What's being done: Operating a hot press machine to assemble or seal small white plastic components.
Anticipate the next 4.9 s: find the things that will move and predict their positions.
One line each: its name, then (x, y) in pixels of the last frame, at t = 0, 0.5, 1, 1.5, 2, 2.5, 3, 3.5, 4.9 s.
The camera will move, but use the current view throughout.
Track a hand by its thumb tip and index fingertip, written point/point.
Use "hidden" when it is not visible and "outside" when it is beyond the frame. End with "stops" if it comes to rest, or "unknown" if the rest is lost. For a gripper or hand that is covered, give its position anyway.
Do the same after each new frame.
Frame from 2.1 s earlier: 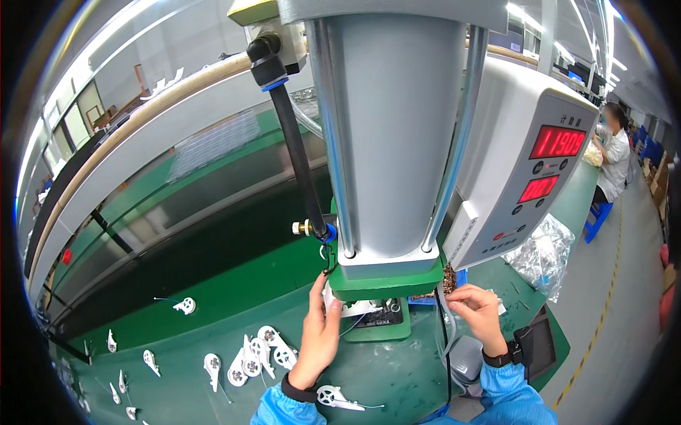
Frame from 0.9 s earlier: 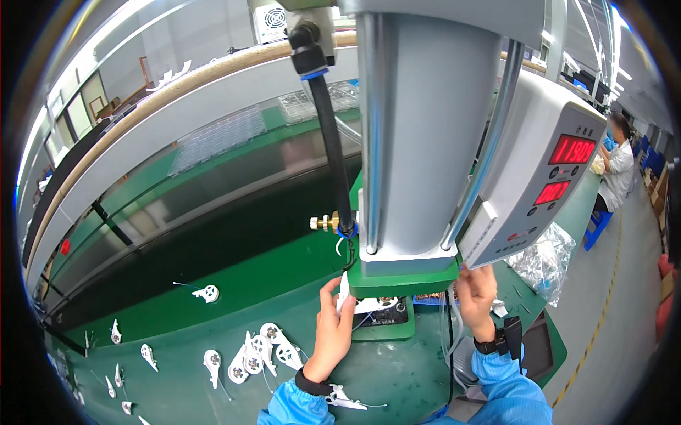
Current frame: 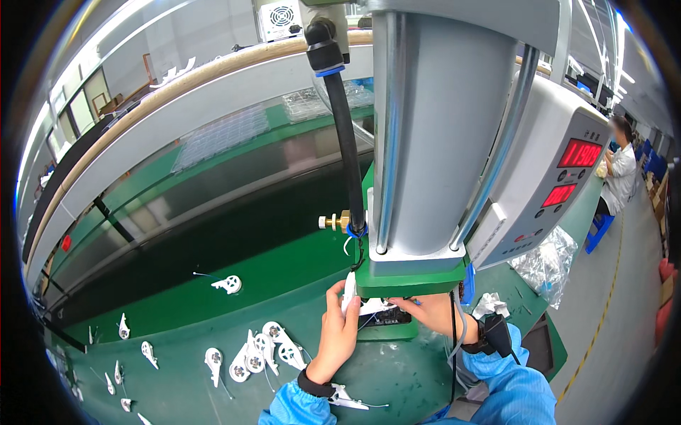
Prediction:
white plastic component with wire: (376, 307) (376, 307) (376, 307) (376, 307) (376, 307) (305, 274) (193, 293) stops
white plastic component with wire: (349, 292) (348, 296) (340, 308) (330, 319) (330, 326) (278, 271) (356, 337) (359, 337) (327, 350)
left hand: (357, 299)/(345, 282) (356, 303)/(345, 285) (349, 314)/(340, 299) (342, 326)/(327, 302) (343, 328)/(331, 312) (287, 272)/(285, 266) (364, 339)/(358, 316) (363, 339)/(353, 321) (335, 250)/(326, 229)
right hand: (395, 306)/(391, 289) (397, 306)/(392, 290) (455, 291)/(455, 280) (449, 292)/(449, 282) (437, 313)/(431, 308) (426, 318)/(423, 307) (430, 325)/(427, 319) (429, 317)/(427, 313) (432, 318)/(434, 311)

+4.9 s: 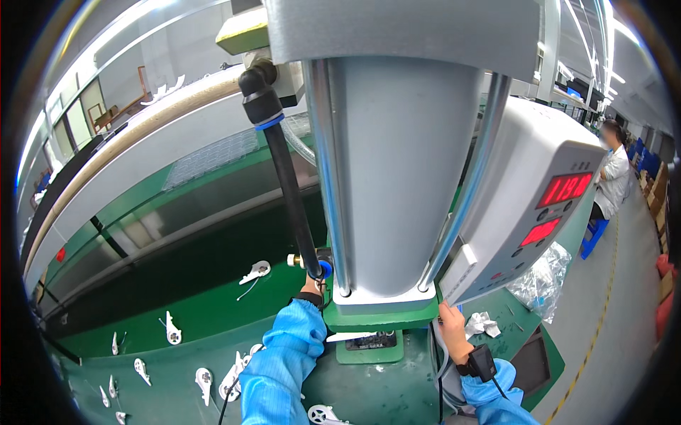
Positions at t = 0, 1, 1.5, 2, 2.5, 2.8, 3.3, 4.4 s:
white plastic component with wire: hidden hidden (297, 300) (304, 327) (310, 346) (303, 355) hidden (217, 400)
left hand: (341, 259)/(334, 240) (344, 244)/(343, 231) (294, 287)/(308, 275) (286, 330)/(272, 306) (315, 357)/(313, 335) (307, 346)/(303, 345) (310, 341)/(312, 330) (315, 343)/(330, 338)
right hand: (430, 314)/(431, 307) (428, 324)/(429, 317) (442, 305)/(443, 300) (428, 346)/(426, 337) (371, 340)/(368, 330) (364, 341)/(359, 332) (458, 333)/(456, 322) (428, 317)/(427, 309)

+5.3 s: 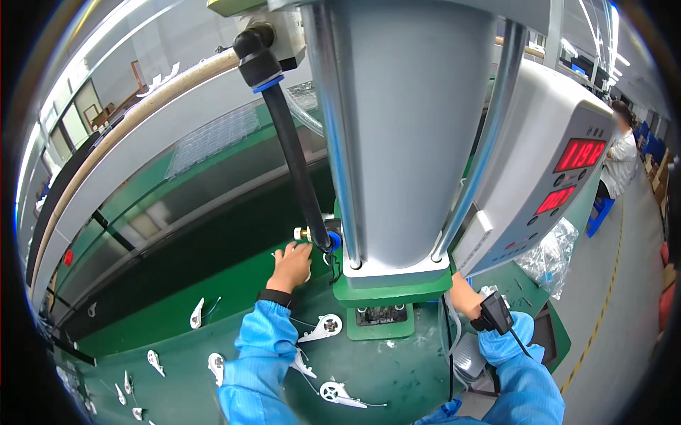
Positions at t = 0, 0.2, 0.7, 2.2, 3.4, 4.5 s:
white plastic component with wire: (296, 276) (301, 273) (375, 309) stops
white plastic component with wire: (197, 313) (197, 313) (197, 313) (197, 313) (284, 272) (334, 293)
left hand: (312, 264)/(315, 255) (296, 274)/(297, 264) (362, 300)/(358, 297) (356, 302)/(354, 296) (295, 286)/(302, 273) (348, 298)/(346, 296)
right hand: (433, 281)/(429, 273) (437, 278)/(433, 268) (454, 294)/(452, 286) (487, 295)/(487, 288) (412, 305)/(407, 295) (447, 301)/(438, 291)

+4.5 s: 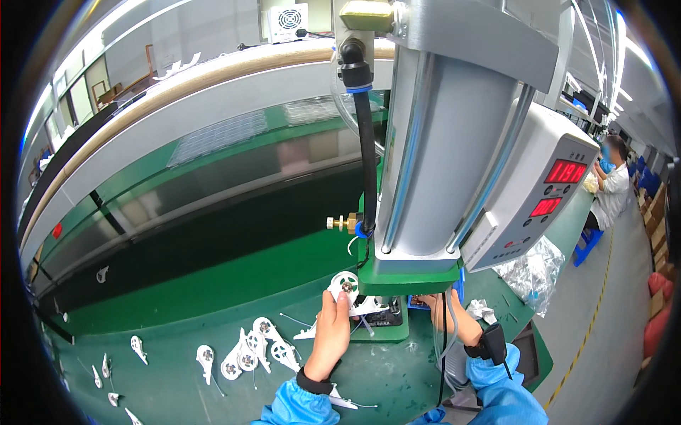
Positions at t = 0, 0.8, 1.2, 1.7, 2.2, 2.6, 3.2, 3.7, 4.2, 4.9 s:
white plastic component with wire: (306, 331) (306, 331) (306, 331) (306, 331) (306, 331) (341, 318) (333, 290) (352, 290) (350, 291) (348, 293)
white plastic component with wire: (369, 307) (318, 262) (342, 260) (342, 260) (342, 260) (342, 260) (342, 260) hidden hidden hidden
white plastic component with wire: (343, 287) (293, 250) (384, 304) (387, 301) (375, 303) stops
left hand: (347, 296)/(344, 295) (299, 260)/(291, 256) (373, 304)/(371, 288) (375, 295)/(371, 293) (330, 278)/(329, 276) (320, 319)/(316, 310) (319, 302)/(318, 300) (357, 303)/(344, 290) stops
right hand: (436, 310)/(428, 300) (423, 313)/(422, 303) (418, 314)/(417, 304) (424, 313)/(426, 303) (414, 314)/(414, 303) (417, 312)/(419, 304) (434, 299)/(436, 295) (470, 311)/(469, 306) (403, 302)/(399, 291) (439, 293)/(435, 282)

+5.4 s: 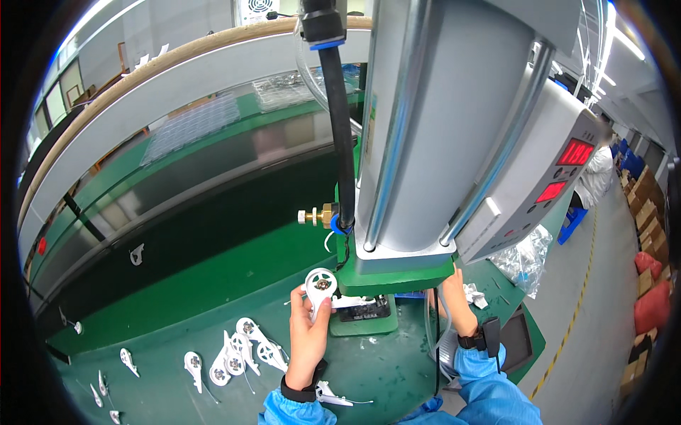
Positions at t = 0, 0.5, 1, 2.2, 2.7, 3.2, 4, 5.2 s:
white plastic component with wire: (320, 287) (320, 287) (271, 253) (369, 293) (348, 296) stops
white plastic component with wire: (353, 302) (353, 302) (309, 261) (318, 229) (318, 229) (318, 229) (318, 229) hidden
white plastic component with wire: (137, 254) (137, 254) (137, 254) (137, 254) (137, 254) (160, 239) (193, 290) (219, 368)
left hand: (327, 299)/(315, 284) (329, 301)/(316, 285) (276, 265)/(263, 253) (360, 283)/(351, 287) (252, 253)/(245, 246) (209, 235)/(207, 222) (235, 263)/(230, 250) (317, 284)/(310, 283)
right hand: (433, 286)/(427, 278) (423, 299)/(421, 291) (418, 300)/(418, 293) (435, 288)/(437, 285) (432, 283)/(435, 280) (438, 295)/(440, 289) (459, 305)/(459, 300) (369, 299)/(361, 285)

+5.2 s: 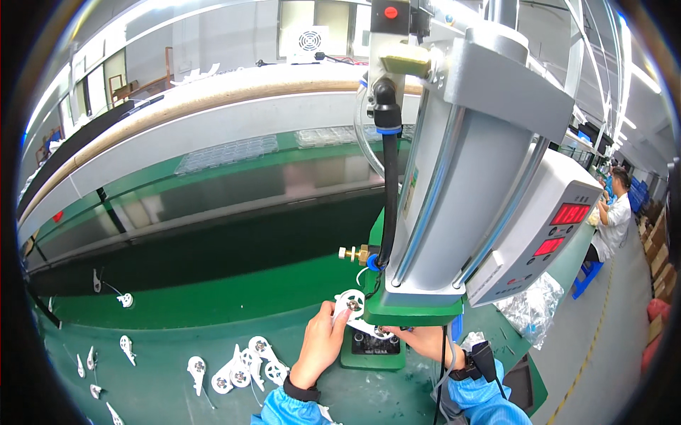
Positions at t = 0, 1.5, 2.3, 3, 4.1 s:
white plastic component with wire: (349, 305) hidden hidden (377, 331) (366, 332)
left hand: (346, 313)/(339, 312) (342, 319)/(340, 336) (305, 270)/(302, 279) (360, 325)/(351, 325) (330, 354)/(325, 337)
right hand: (393, 333)/(387, 320) (439, 336)/(436, 334) (433, 331)/(433, 329) (452, 345)/(455, 341) (445, 334)/(448, 331)

